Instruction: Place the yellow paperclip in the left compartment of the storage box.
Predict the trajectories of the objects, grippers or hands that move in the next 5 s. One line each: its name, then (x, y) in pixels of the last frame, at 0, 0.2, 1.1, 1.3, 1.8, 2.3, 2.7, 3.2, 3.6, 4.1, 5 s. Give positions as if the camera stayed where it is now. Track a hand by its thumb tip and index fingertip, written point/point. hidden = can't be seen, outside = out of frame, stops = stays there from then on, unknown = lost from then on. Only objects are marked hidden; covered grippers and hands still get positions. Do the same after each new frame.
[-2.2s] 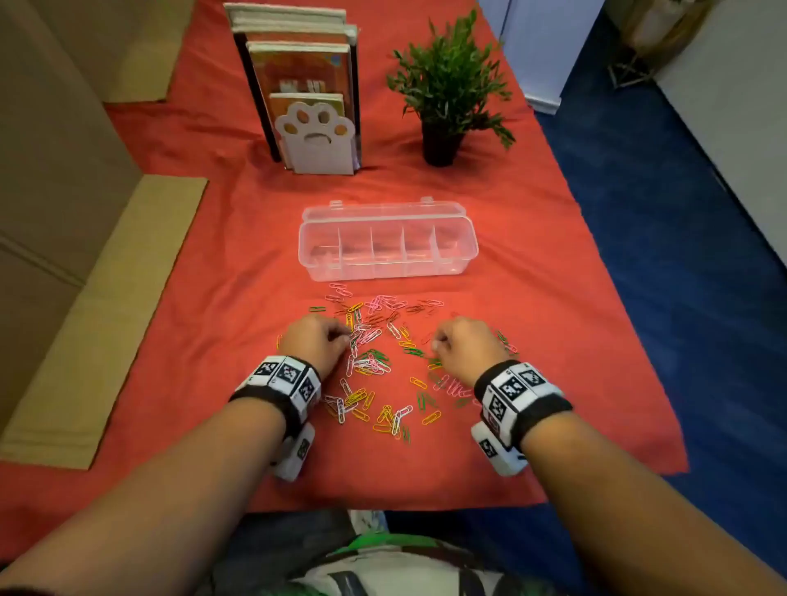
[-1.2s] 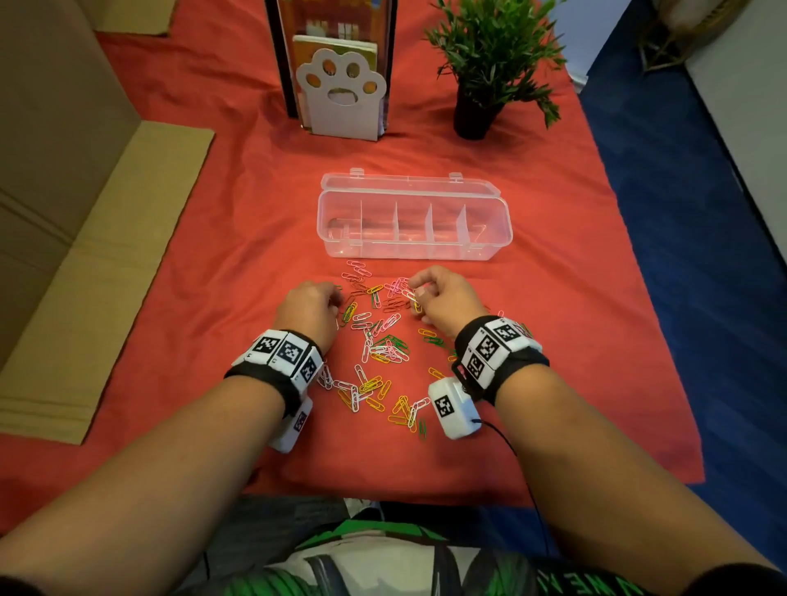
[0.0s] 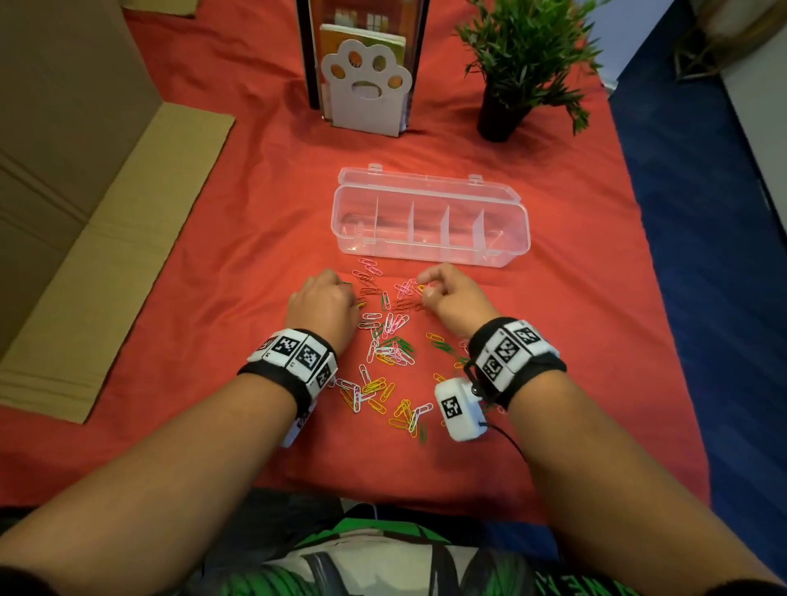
bunch of yellow paperclips: (422, 289) (464, 336) (463, 354) (461, 357) (457, 363) (452, 370) (444, 371) (434, 371) (427, 372) (454, 378) hidden
left hand: (354, 305)/(348, 306) (350, 302)/(353, 297) (345, 330)/(342, 330) (318, 313)/(311, 309) (302, 312)/(299, 316) (346, 362)/(358, 363) (358, 402)/(347, 393) (335, 374)/(337, 368) (341, 381)/(338, 378) (338, 377)/(327, 374) (376, 394)/(374, 385)
right hand: (428, 292)/(419, 287) (451, 317)/(449, 315) (457, 340)/(448, 331) (432, 347)/(431, 351) (404, 357)/(388, 338) (438, 349)/(433, 351) (412, 429)/(407, 412) (384, 399)/(378, 375) (410, 376)/(409, 377) (447, 354)/(445, 362) (412, 396)/(407, 392)

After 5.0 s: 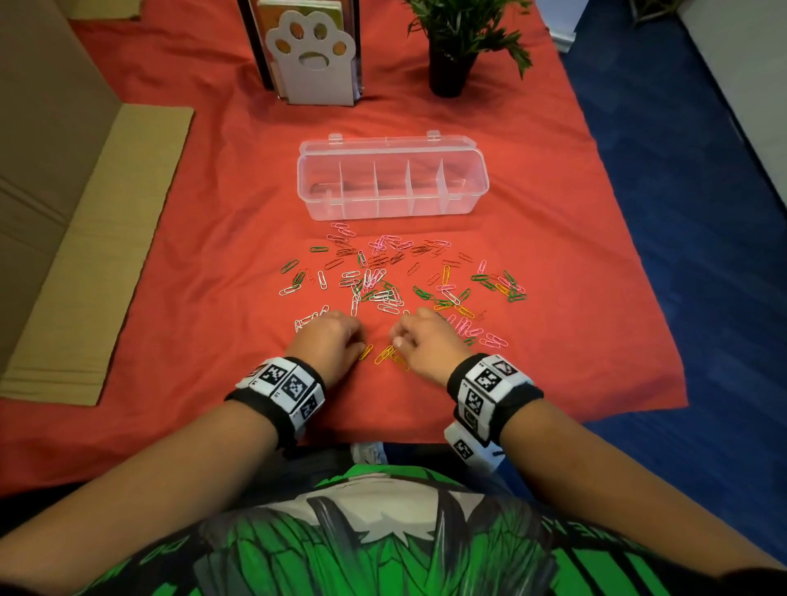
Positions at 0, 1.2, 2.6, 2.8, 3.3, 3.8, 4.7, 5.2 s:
bunch of yellow paperclips: hidden hidden hidden hidden hidden (398, 306) (389, 319) (384, 327)
bunch of yellow paperclips: hidden hidden hidden hidden hidden (474, 265) (475, 303) (475, 327)
left hand: (364, 342)/(361, 335) (370, 324)/(367, 335) (384, 299)/(394, 295) (401, 313)/(406, 307) (408, 324)/(402, 314) (394, 304)/(399, 306) (399, 354)/(393, 349) (385, 338)/(391, 336)
right hand: (397, 338)/(392, 337) (434, 317)/(430, 319) (458, 281)/(460, 262) (461, 282)/(460, 266) (458, 271)/(457, 257) (467, 272)/(459, 258) (470, 302)/(470, 293) (461, 311)/(457, 309)

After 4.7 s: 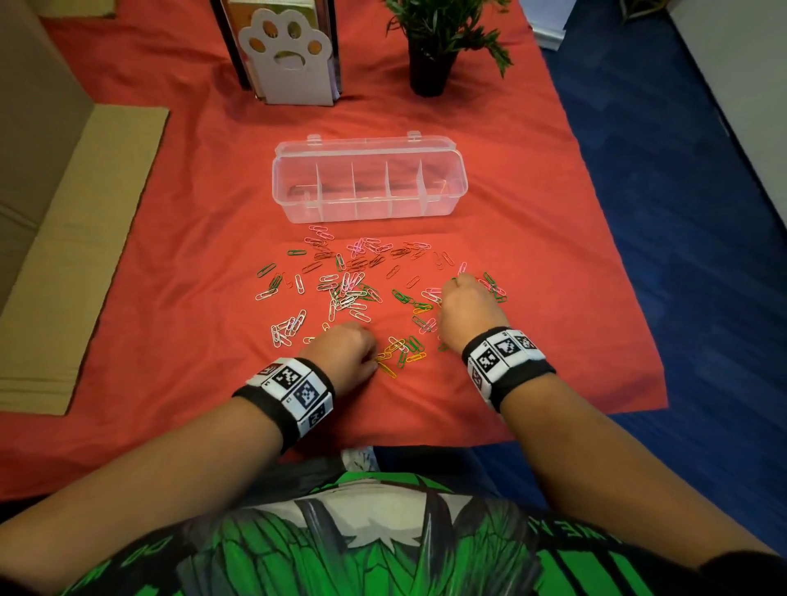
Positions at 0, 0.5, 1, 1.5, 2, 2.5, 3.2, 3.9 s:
bunch of yellow paperclips: (366, 323) (360, 331) (377, 336) (366, 328) (363, 331) (361, 333) hidden hidden
bunch of yellow paperclips: (452, 307) (452, 331) (454, 325) (456, 320) (457, 315) hidden hidden hidden
left hand: (376, 359)/(371, 354) (363, 343)/(367, 341) (376, 338)/(369, 335) (364, 315)/(387, 317) (394, 346)/(386, 343) (363, 327)/(371, 330) (395, 375)/(393, 367) (409, 278)/(406, 291)
right hand: (449, 305)/(449, 295) (439, 315)/(433, 313) (427, 342)/(416, 334) (427, 335)/(417, 331) (442, 294)/(442, 295) (423, 307)/(415, 299) (451, 297)/(439, 287) (492, 285)/(490, 289)

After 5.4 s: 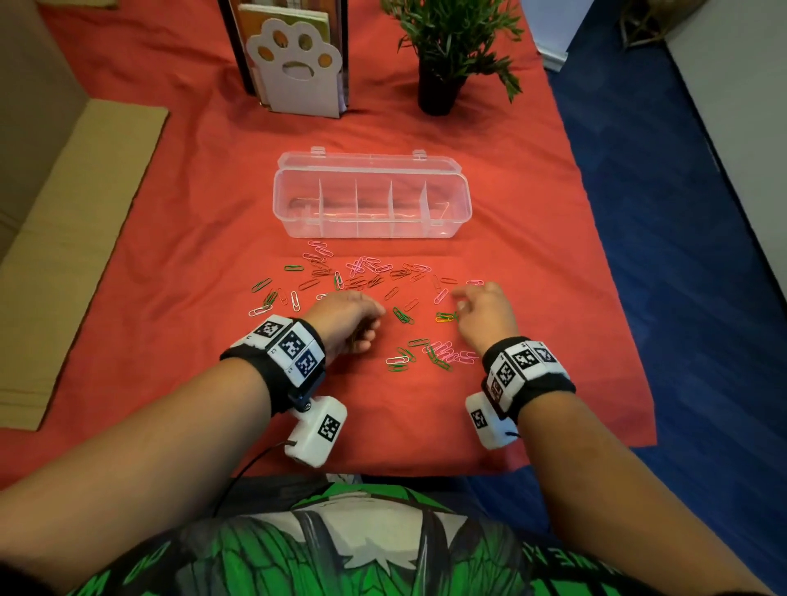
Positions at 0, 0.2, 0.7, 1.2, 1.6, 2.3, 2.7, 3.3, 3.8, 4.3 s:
bunch of yellow paperclips: hidden hidden (294, 203) (304, 220) stops
left hand: (379, 312)/(384, 310) (370, 320)/(378, 308) (296, 196)/(308, 169) (293, 216)/(297, 196) (295, 230)/(301, 204) (282, 225)/(290, 207) (278, 241)/(287, 213) (262, 254)/(285, 224) (253, 254)/(286, 223) (254, 256)/(285, 223)
right hand: (466, 304)/(452, 295) (456, 307)/(447, 310) (454, 305)/(443, 300) (465, 303)/(460, 301) (462, 306)/(463, 297) (471, 309)/(455, 301) (439, 305)/(457, 292) (333, 207)/(319, 195) (311, 175)/(300, 175) (281, 231)/(306, 226)

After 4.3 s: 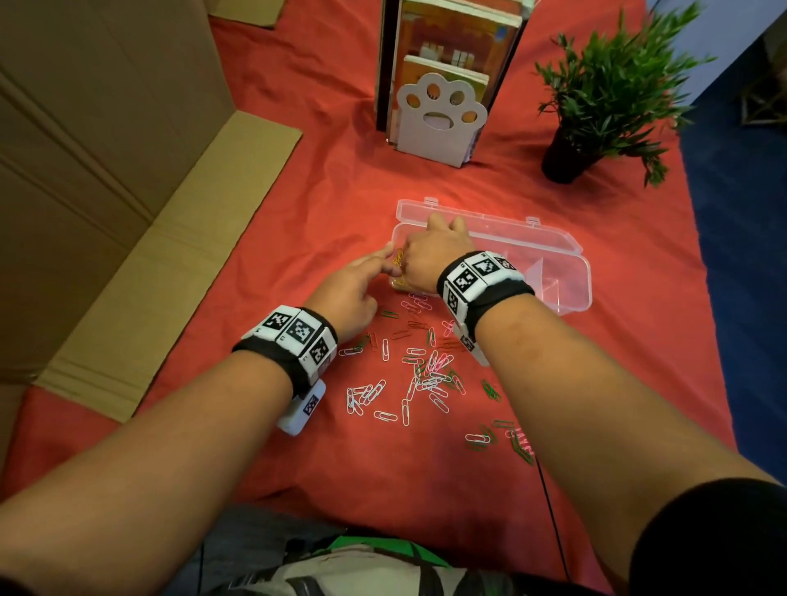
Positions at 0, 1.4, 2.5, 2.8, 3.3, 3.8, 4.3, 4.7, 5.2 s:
left hand: (361, 301)/(399, 274) (389, 266)/(398, 261) (389, 278)/(393, 268) (388, 279)/(392, 268) (393, 273)/(395, 265) (393, 271)/(396, 263) (392, 273)/(395, 264) (391, 268)/(397, 261) (395, 262)/(397, 260)
right hand: (390, 279)/(412, 276) (437, 257)/(405, 255) (416, 272)/(406, 269) (423, 280)/(410, 273) (491, 278)/(445, 267) (472, 268)/(445, 267) (483, 275)/(444, 256) (455, 301)/(451, 306) (457, 283)/(453, 282)

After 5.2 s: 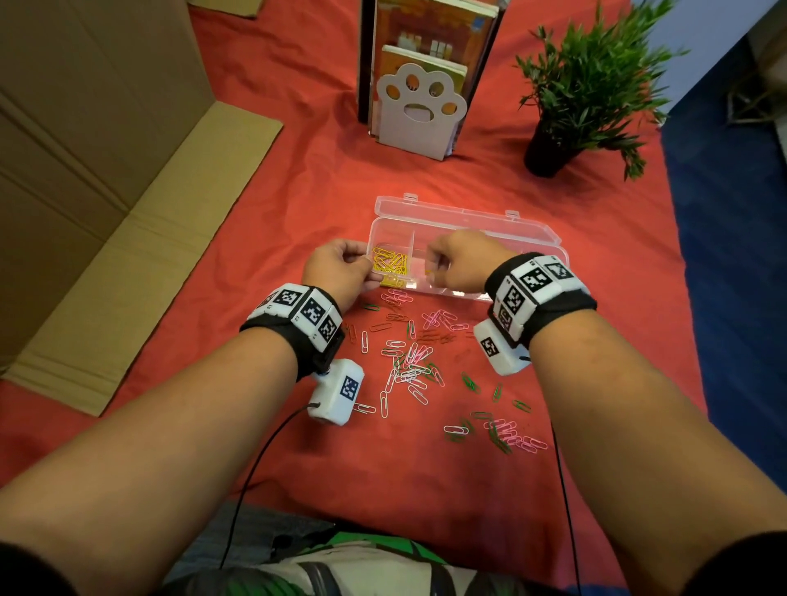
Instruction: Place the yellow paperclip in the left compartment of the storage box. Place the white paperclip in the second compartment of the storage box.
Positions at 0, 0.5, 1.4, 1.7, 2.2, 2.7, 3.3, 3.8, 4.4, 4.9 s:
bunch of white paperclips: hidden hidden hidden (366, 350) (350, 359) (335, 367) (334, 368) (348, 360) (364, 352) hidden
bunch of white paperclips: hidden hidden hidden (448, 371) (437, 381) (438, 376) (438, 358) (438, 344) (413, 345) (393, 346)
left hand: (373, 253)/(375, 251) (356, 248)/(358, 233) (366, 385)/(355, 381) (366, 359)/(369, 359) (352, 365)/(340, 374) (344, 369)/(341, 369) (351, 331)/(351, 345) (356, 342)/(373, 349) (363, 354)/(366, 351) (318, 313)/(322, 337)
right hand: (434, 274)/(431, 273) (481, 234)/(465, 234) (434, 387)/(430, 375) (457, 373)/(450, 375) (430, 383)/(439, 382) (440, 367)/(438, 366) (429, 349)/(430, 354) (426, 350)/(421, 351) (411, 343)/(393, 333) (408, 364)/(388, 363)

